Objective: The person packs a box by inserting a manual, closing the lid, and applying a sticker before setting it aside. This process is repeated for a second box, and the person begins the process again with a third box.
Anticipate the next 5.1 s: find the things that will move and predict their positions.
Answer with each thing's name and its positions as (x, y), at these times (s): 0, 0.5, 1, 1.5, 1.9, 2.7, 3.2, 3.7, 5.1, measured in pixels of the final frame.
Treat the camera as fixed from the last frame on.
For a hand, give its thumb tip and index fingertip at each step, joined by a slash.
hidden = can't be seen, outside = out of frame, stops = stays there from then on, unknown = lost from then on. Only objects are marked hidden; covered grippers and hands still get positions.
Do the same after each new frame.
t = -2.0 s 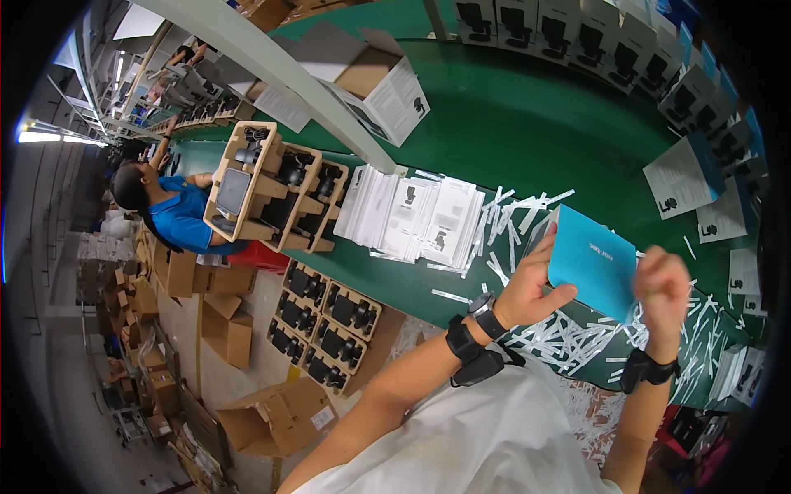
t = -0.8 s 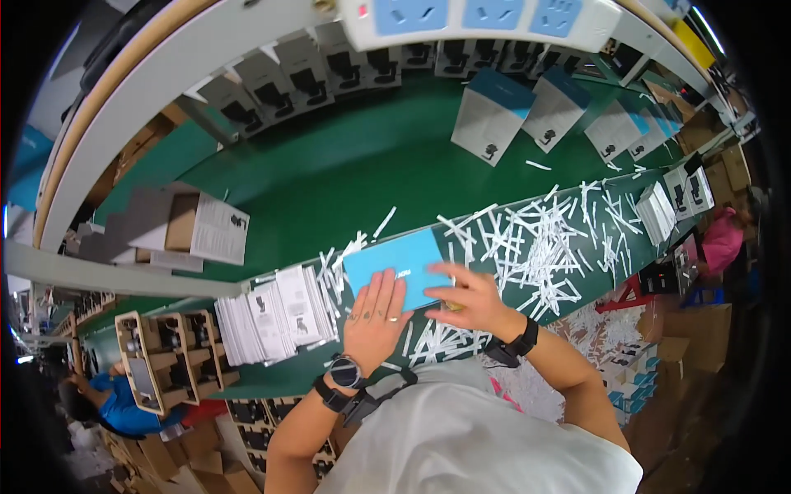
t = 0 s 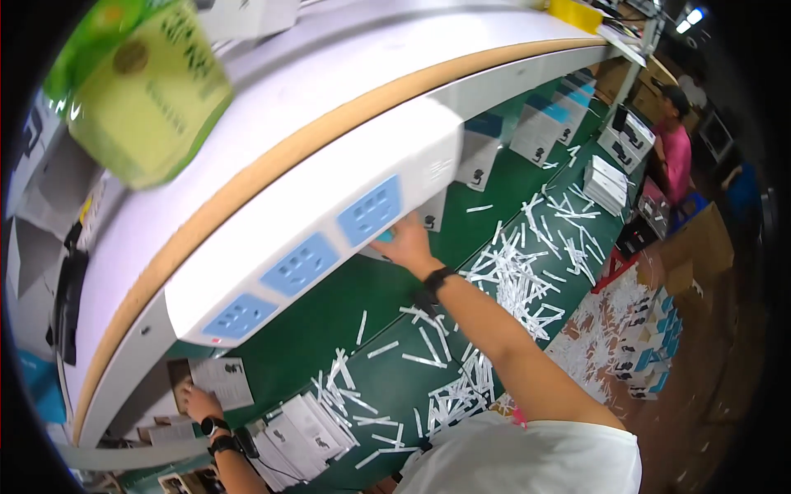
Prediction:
teal-lidded white product box: (383, 243) (393, 222) stops
teal-lidded white product box: (213, 385) (240, 356) (390, 324) (418, 354) (411, 363) (390, 384) (398, 379) (398, 379) (404, 388)
small gold pick tool: hidden hidden hidden hidden (479, 377) (462, 390) (455, 354) (445, 362) (414, 407)
white paper manual: hidden hidden hidden (273, 450) (337, 454) hidden hidden hidden hidden
left hand: (213, 397)/(183, 384) (244, 399)/(231, 378) (405, 418)/(406, 410) (263, 456)/(266, 461) (342, 457)/(308, 456) (374, 415)/(335, 401) (426, 411)/(419, 382) (427, 411)/(419, 382) (422, 424)/(409, 409)
right hand: (369, 246)/(380, 209) (466, 318)/(469, 305) (413, 336)/(420, 312) (455, 382)/(456, 363) (469, 388)/(469, 372) (448, 399)/(433, 377) (439, 355)/(447, 351) (432, 362)/(441, 358) (410, 418)/(406, 408)

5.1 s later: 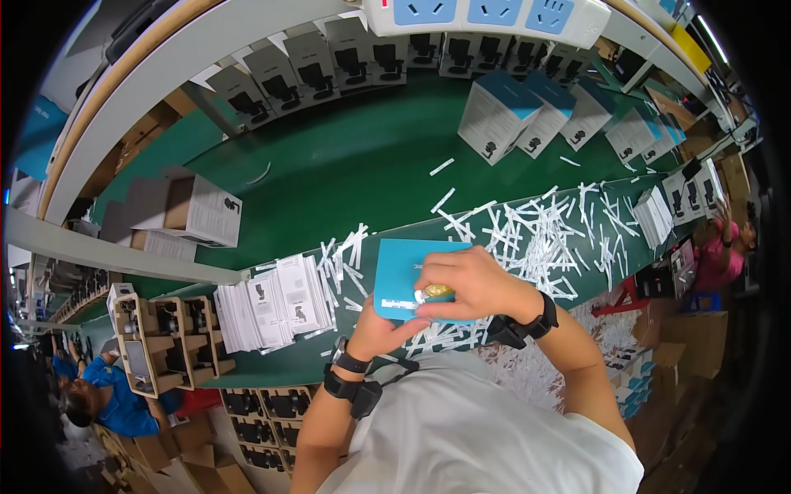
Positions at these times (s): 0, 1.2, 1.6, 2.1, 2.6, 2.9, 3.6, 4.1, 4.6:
teal-lidded white product box: (420, 279) (430, 277) (417, 269) (416, 273) (420, 279) (434, 279) (475, 124) stops
teal-lidded white product box: (204, 210) (204, 210) (204, 210) (204, 210) (204, 210) (204, 210) (235, 184) (442, 248) (428, 253)
small gold pick tool: (434, 291) (534, 217) (478, 306) (474, 317) (467, 287) hidden hidden hidden (496, 281)
left hand: (427, 320)/(422, 298) (414, 311)/(406, 289) (407, 311)/(393, 274) (418, 319)/(427, 283) (422, 313)/(431, 282) (427, 306)/(415, 238) (252, 203)/(249, 191) (385, 313)/(385, 303) (227, 316)/(228, 321)
right hand: (424, 303)/(426, 289) (517, 239)/(519, 210) (463, 313)/(468, 277) (458, 307)/(457, 290) (445, 310)/(448, 265) (449, 303)/(444, 257) (496, 133)/(507, 114) (480, 265)/(490, 242) (475, 284)/(483, 255)

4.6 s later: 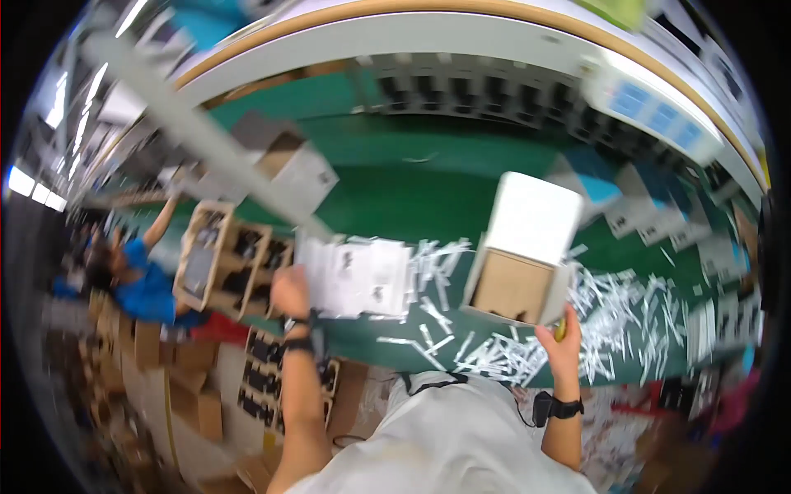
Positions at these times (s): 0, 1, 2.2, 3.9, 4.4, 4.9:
teal-lidded white product box: (515, 284) (509, 284) (505, 287) (506, 283) (500, 288) (497, 282)
small gold pick tool: (560, 330) (569, 329) hidden (545, 336) hidden hidden
left hand: (302, 268)/(300, 274) (463, 294)/(444, 260) (494, 329)/(504, 315) (483, 317)/(486, 279) (491, 330)/(513, 300) (475, 313)/(490, 257)
right hand: (543, 326)/(558, 303) (557, 317)/(556, 306) (471, 265)/(485, 262) (526, 332)/(538, 309) (521, 331)/(526, 317) (503, 320)/(520, 269)

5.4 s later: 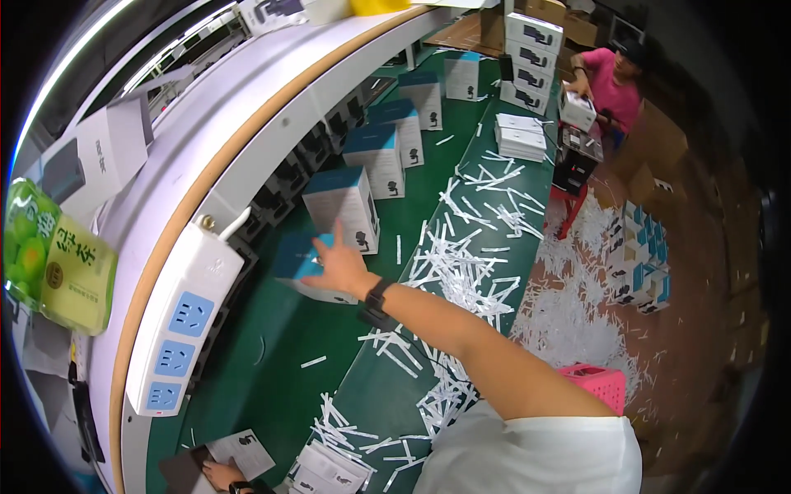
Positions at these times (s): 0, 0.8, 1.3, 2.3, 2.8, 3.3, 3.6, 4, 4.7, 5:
teal-lidded white product box: (314, 267) (330, 255) stops
teal-lidded white product box: (235, 457) (379, 387) (362, 402) (362, 402) (362, 400) (363, 399) (359, 403) (364, 399) (370, 404) (367, 414)
small gold pick tool: hidden hidden (456, 345) (434, 365) (398, 359) (394, 358) (388, 372) (384, 386) (375, 413) (372, 424)
left hand: (230, 465)/(203, 461) (393, 450)/(390, 448) outside (349, 441)/(307, 443) (404, 407)/(372, 392) (402, 411)/(372, 396) (402, 412)/(373, 398) (406, 417)/(388, 402) (401, 430)/(377, 408) (396, 434)/(380, 421)
right hand: (309, 279)/(317, 242) (413, 369)/(415, 359) (445, 356)/(428, 341) (423, 373)/(415, 363) (388, 366)/(384, 358) (383, 363)/(386, 358) (374, 381)/(378, 375) (336, 417)/(336, 407) (347, 399)/(344, 400) (373, 436)/(366, 426)

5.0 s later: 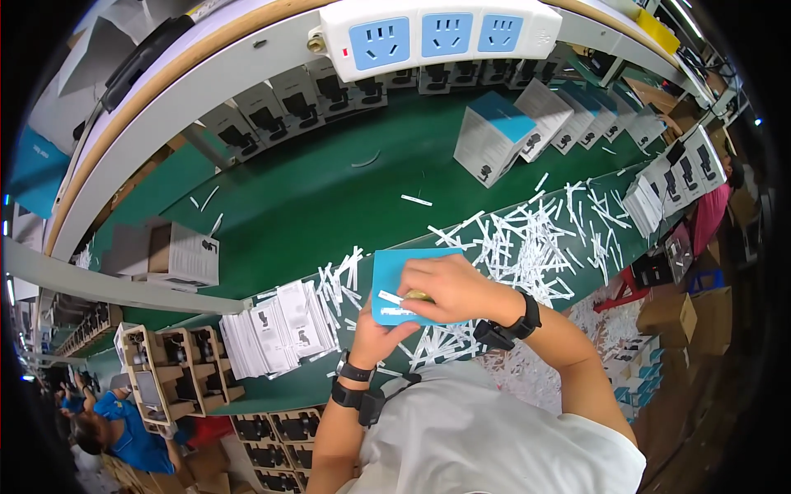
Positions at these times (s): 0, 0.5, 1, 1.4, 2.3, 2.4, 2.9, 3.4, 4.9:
teal-lidded white product box: (417, 285) (423, 285) (425, 278) (424, 281) (437, 226) (446, 170) (469, 137) stops
teal-lidded white product box: (183, 254) (183, 254) (183, 254) (183, 254) (183, 254) (183, 254) (199, 258) (423, 276) (413, 291)
small gold pick tool: (418, 296) (514, 244) (469, 318) hidden hidden hidden hidden (493, 303) (501, 307)
left hand: (413, 326)/(409, 304) (415, 320)/(394, 289) (407, 322)/(398, 290) (403, 336)/(424, 312) (300, 276)/(299, 243) (218, 252)/(209, 239) (183, 259)/(178, 248) (407, 316)/(411, 304) (376, 316)/(344, 291)
right hand: (409, 308)/(410, 294) (488, 260)/(485, 244) (452, 320)/(453, 298) (454, 326)/(445, 312) (435, 261)/(444, 214) (442, 204)/(459, 166) (469, 239)/(479, 218) (476, 306)/(480, 283) (485, 305)/(481, 297)

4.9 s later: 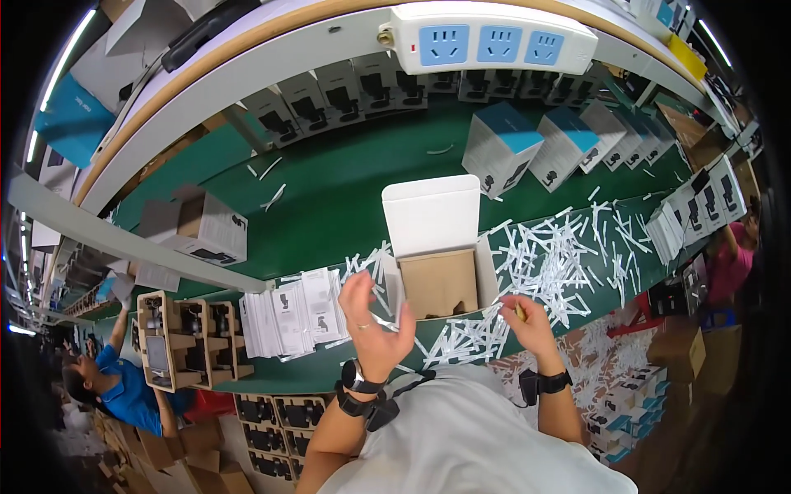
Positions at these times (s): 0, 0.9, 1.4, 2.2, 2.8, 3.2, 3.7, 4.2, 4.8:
teal-lidded white product box: (439, 283) (439, 282) (431, 280) (439, 284) (441, 291) (441, 288) (441, 287) (441, 279) (461, 286)
small gold pick tool: (519, 312) (499, 264) (438, 267) (472, 268) (454, 302) (447, 305) (438, 310) (504, 319) (478, 302)
left hand: (399, 305)/(373, 275) (453, 319)/(463, 283) (450, 318)/(455, 295) (454, 331)/(455, 295) (437, 326)/(435, 308) (435, 322)/(430, 299) (440, 329)/(435, 308) (437, 318)/(433, 290) (448, 317)/(448, 277)
right hand: (504, 309)/(501, 302) (487, 262)/(493, 259) (424, 270)/(435, 263) (459, 271)/(442, 267) (446, 316)/(444, 301) (526, 245)/(524, 232) (427, 317)/(432, 305) (483, 321)/(487, 295) (449, 320)/(445, 302)

